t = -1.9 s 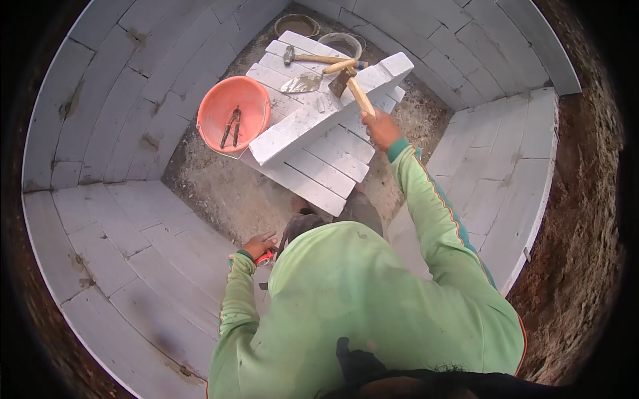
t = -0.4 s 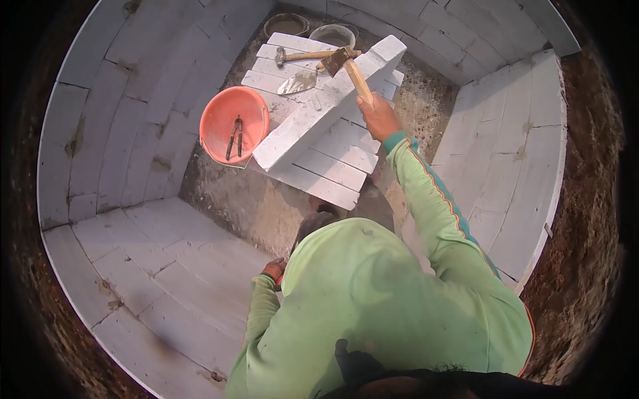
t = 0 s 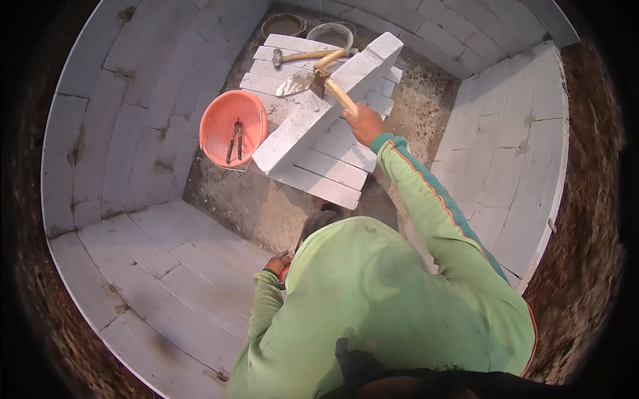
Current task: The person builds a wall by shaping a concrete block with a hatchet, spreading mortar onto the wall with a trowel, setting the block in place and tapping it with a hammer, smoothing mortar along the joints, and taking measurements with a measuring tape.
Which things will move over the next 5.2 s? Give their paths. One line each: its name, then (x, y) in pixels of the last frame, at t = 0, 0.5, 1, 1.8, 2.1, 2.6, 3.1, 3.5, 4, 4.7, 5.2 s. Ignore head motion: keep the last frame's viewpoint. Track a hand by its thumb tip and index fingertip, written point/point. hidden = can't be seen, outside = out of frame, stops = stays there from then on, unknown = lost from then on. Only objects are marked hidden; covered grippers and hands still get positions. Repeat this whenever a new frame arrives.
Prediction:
wooden-handled hatchet: (332, 89) (353, 92) (356, 89) (357, 165) (328, 169) (335, 165) stops
red tape measure: (285, 273) (289, 279) (295, 269) (292, 243) (282, 226) (281, 202) (315, 215) (362, 186) (343, 180) stops
notched white concrete block: (327, 105) (327, 105) (327, 105) (327, 105) (327, 105) (330, 104) (331, 105) (330, 107) (330, 107) (336, 104) (376, 78)
left hand: (289, 254)/(286, 251) (298, 263)/(293, 259) (299, 256)/(298, 252) (291, 230)/(292, 224) (273, 208)/(270, 200) (275, 185)/(263, 173) (308, 202)/(299, 197) (349, 175)/(345, 176) (344, 171)/(332, 188) (366, 113)/(363, 103) (390, 95)/(376, 97)
right hand: (346, 112)/(356, 112) (359, 122)/(371, 119) (361, 117)/(371, 118) (371, 182)/(376, 173) (342, 156)/(341, 141) (354, 86)/(330, 75) (351, 95)/(325, 74) (378, 102)/(363, 87) (418, 68)/(412, 39) (411, 44)/(376, 35) (432, 21)/(401, 22)

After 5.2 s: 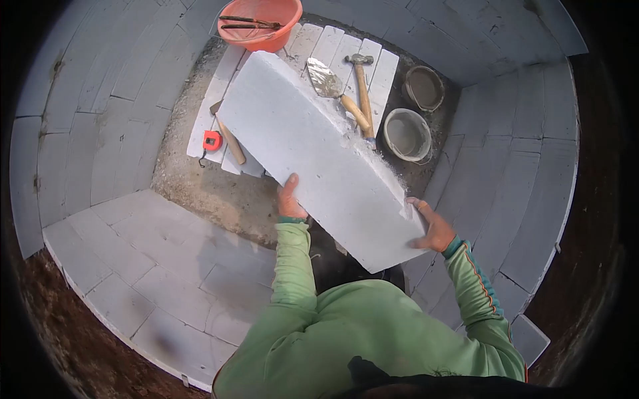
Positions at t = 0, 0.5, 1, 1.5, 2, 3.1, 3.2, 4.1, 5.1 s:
notched white concrete block: (324, 165) (261, 134) (304, 103) (300, 109) (299, 113) (318, 110) (318, 109) (318, 107) (315, 104)
wooden-handled trowel: (330, 86) (331, 84) (419, 110) (416, 94) (446, 92) (587, 194) (585, 201) (578, 238) (550, 287)
left hand: (293, 178)/(298, 164) (294, 153)/(242, 137) (333, 126)/(305, 98) (329, 125)/(296, 100) (327, 127)/(297, 99) (335, 123)/(304, 96) (334, 123)/(303, 97) (338, 121)/(307, 97) (330, 119)/(301, 95)
right hand: (411, 246)/(407, 200) (359, 125)/(358, 106) (442, 131)/(442, 125) (420, 104)/(421, 103) (448, 108)/(449, 105) (580, 217)/(583, 214) (573, 225)/(577, 223) (567, 264)/(569, 257) (529, 302)/(540, 301)

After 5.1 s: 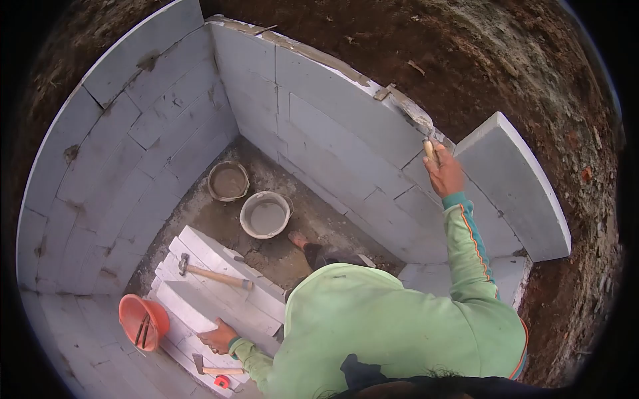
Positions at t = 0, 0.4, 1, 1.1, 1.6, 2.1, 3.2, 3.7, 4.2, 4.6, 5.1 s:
notched white concrete block: (210, 312) (214, 316) (216, 319) (214, 321) (216, 322) (224, 317) (231, 328) (234, 330) (236, 333) (236, 340) (235, 342)
wooden-handled trowel: (419, 123) (389, 138) (417, 135) (402, 155) (361, 198) (335, 238) (311, 249) (316, 247) (317, 247) (314, 229) (310, 231)
left hand: (216, 321)/(196, 335) (216, 320)/(196, 334) (217, 320)/(197, 335) (218, 320)/(197, 336) (217, 317)/(196, 334) (218, 320)/(201, 328) (228, 338)/(215, 326) (226, 337)/(209, 328) (224, 339)/(208, 331) (221, 346)/(207, 340) (211, 338)/(198, 343)
right hand: (430, 159)/(434, 139) (383, 179)/(395, 164) (406, 157)/(396, 157) (396, 181)/(388, 183) (375, 224)/(378, 224) (340, 245)/(344, 242) (319, 243)/(319, 241) (328, 246)/(328, 240) (329, 244)/(329, 240) (325, 226)/(325, 223) (313, 219)/(311, 220)

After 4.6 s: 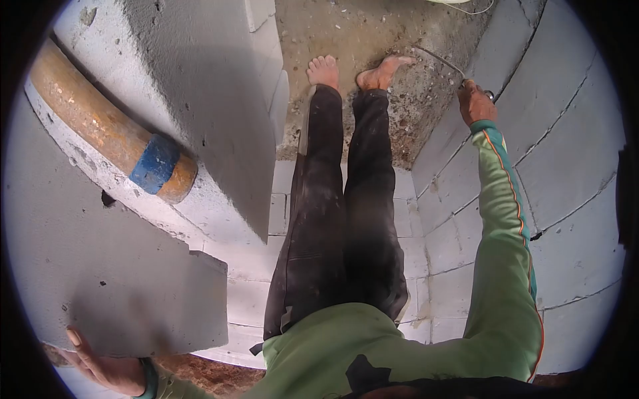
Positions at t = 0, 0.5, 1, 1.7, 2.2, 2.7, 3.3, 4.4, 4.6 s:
notched white concrete block: (105, 254) (103, 255) (81, 244) (71, 322) (57, 326) (32, 239) (40, 270) (58, 312) (57, 305)
wooden-handled trowel: (444, 63) (433, 49) (432, 50) (441, 162) hidden hidden hidden (529, 390) (512, 384)
left hand: (92, 336)/(63, 328) (70, 329)/(49, 319) (90, 319)/(58, 311) unknown
right hand: (461, 90)/(466, 85) (463, 55)/(458, 49) (438, 75)/(442, 76) (432, 192)/(432, 195) (555, 29)/(540, 20) unknown

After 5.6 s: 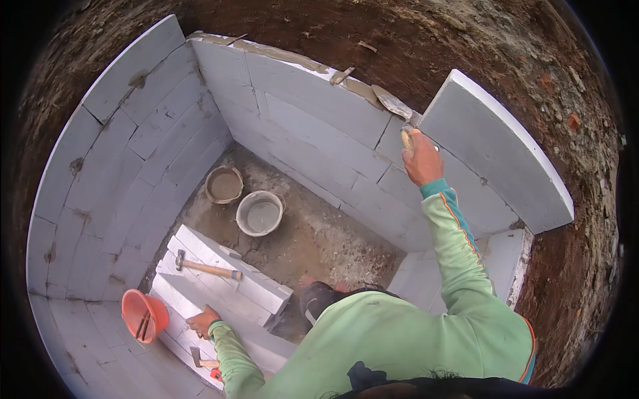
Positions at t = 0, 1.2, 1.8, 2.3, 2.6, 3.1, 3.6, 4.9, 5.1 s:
notched white concrete block: (212, 314) (213, 312) (218, 312) (216, 315) (218, 316) (210, 310) (202, 306) stops
wooden-handled trowel: (395, 106) (443, 53) (474, 54) (417, 112) (442, 162) (361, 202) (265, 195) (209, 152) (220, 135)
right hand: (406, 150)/(409, 131) (488, 85)/(480, 67) (526, 57)/(509, 44) (410, 147)/(410, 141) (424, 203)/(426, 193) (365, 237)/(370, 228) (281, 205)/(282, 197) (227, 172)/(229, 163) (241, 161)/(247, 151)

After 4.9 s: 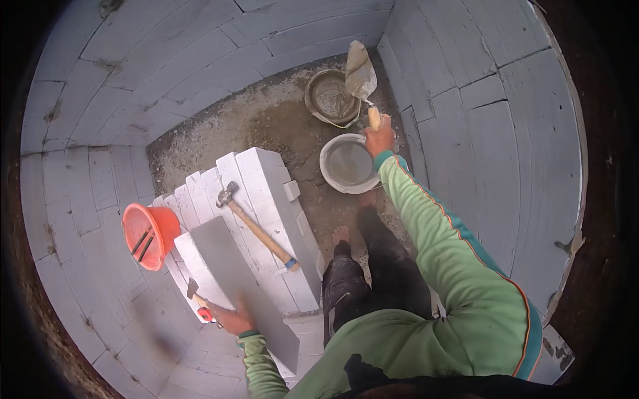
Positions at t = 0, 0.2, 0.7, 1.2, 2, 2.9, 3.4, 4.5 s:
notched white concrete block: (233, 284) (237, 287) (229, 279) (231, 285) (236, 294) (237, 296) (241, 309) (233, 303)
wooden-handled trowel: (361, 78) (431, 124) (550, 355) hidden hidden hidden (516, 350) (443, 295)
left hand: (238, 297)/(205, 302) (238, 295)/(206, 299) (236, 290)/(205, 292) (236, 293)/(211, 298) (237, 294)/(211, 297) (235, 293)/(208, 294) (241, 304)/(210, 306) (241, 312)/(212, 303)
right hand: (368, 128)/(378, 117) (426, 200)/(442, 188) (503, 380)/(507, 369) outside unknown

